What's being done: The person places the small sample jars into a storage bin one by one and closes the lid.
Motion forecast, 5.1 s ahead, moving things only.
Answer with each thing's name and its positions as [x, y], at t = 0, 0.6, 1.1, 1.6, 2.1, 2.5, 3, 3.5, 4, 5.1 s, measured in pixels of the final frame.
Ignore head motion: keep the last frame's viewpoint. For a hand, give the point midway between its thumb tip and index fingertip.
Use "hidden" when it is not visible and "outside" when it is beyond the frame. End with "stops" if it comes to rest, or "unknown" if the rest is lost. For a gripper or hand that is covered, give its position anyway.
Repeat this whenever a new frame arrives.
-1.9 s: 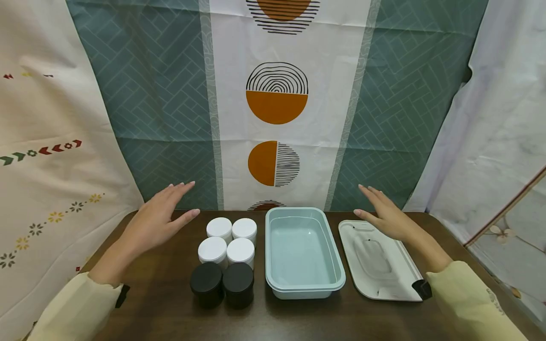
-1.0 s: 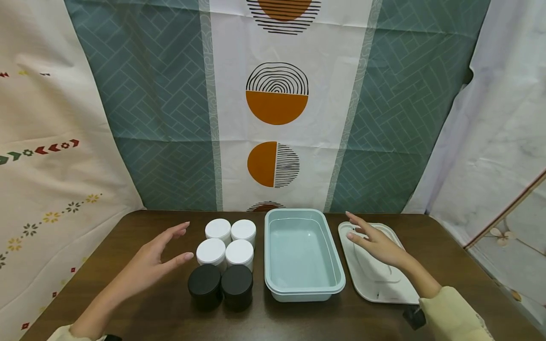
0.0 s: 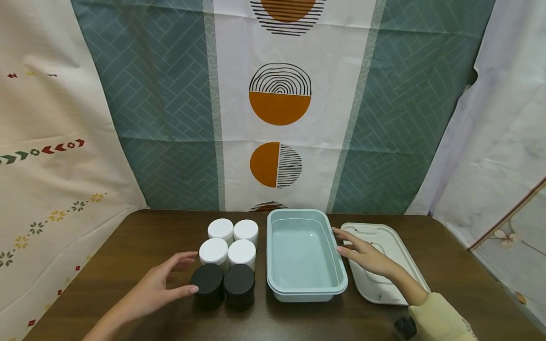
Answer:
black jar: [208, 285] [208, 285] [207, 283] [211, 263] [251, 250] [297, 250] [315, 262] [322, 268] [323, 271] [319, 271]
left hand: [194, 272] [204, 282] [204, 281] [210, 260] [248, 247] [294, 248] [314, 258] [319, 267] [319, 271] [261, 258]

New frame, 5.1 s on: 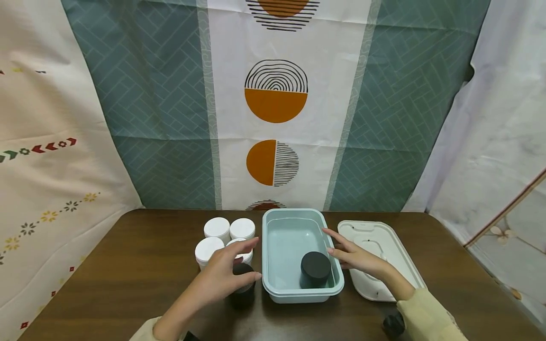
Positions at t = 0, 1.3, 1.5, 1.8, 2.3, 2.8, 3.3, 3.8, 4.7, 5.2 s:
black jar: [242, 285] [239, 284] [236, 280] [243, 270] [267, 252] [282, 255] [286, 262] [287, 268] stops
left hand: [257, 258] [237, 282] [235, 280] [239, 268] [264, 248] [279, 252] [284, 259] [285, 266] [280, 265] [247, 251]

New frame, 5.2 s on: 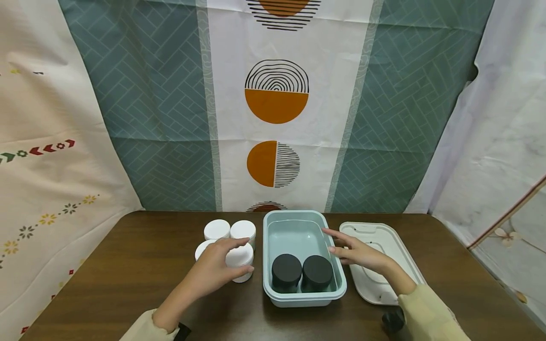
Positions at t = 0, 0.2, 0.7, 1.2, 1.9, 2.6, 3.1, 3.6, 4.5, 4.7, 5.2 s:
white jar: [203, 249] [203, 249] [203, 249] [214, 260] [206, 256] [232, 233] [278, 222] [302, 229] [310, 243] stops
left hand: [248, 254] [232, 251] [207, 249] [207, 255] [201, 252] [227, 227] [273, 217] [298, 224] [308, 241] [309, 244] [303, 243]

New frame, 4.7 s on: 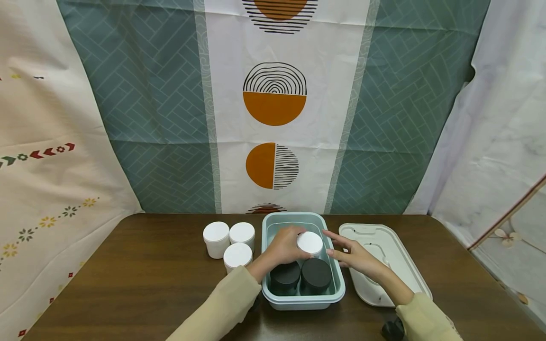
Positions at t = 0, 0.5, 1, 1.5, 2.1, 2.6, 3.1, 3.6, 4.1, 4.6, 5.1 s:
white jar: [237, 257] [237, 257] [237, 257] [237, 257] [238, 260] [238, 261] [236, 254] [250, 236] [273, 228] [282, 235] [285, 242]
left hand: [308, 245] [302, 244] [277, 236] [243, 241] [234, 257] [236, 259] [234, 250] [247, 232] [271, 224] [279, 229] [284, 240]

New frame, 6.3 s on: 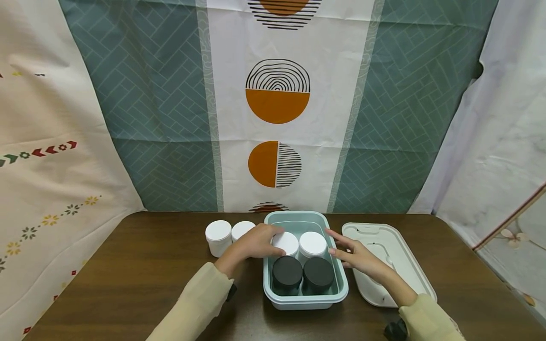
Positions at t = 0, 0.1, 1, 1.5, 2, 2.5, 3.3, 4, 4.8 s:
white jar: [219, 238] [219, 238] [219, 238] [219, 238] [219, 239] [214, 228] [257, 204] [296, 214] [307, 224]
left hand: [283, 243] [282, 244] [232, 225] [215, 229] [214, 232] [209, 222] [252, 199] [294, 208] [304, 223]

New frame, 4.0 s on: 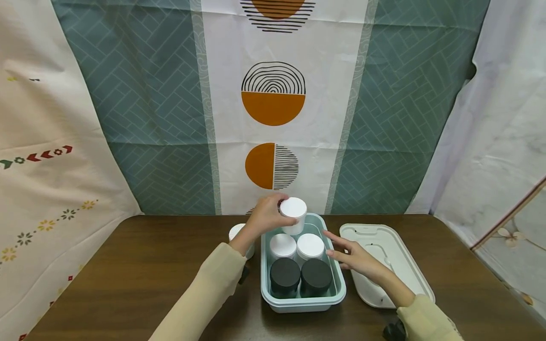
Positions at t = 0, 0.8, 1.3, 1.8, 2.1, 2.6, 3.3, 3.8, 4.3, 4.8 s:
white jar: [293, 215] [304, 226] [304, 230] stops
white jar: [238, 234] [238, 234] [238, 234] [238, 234] [238, 234] [238, 234] [238, 241] [238, 236] [241, 213] [261, 207]
left hand: [291, 210] [302, 225] [298, 228] [290, 224] [274, 218] [248, 222] [238, 234] [238, 230] [240, 207] [262, 202]

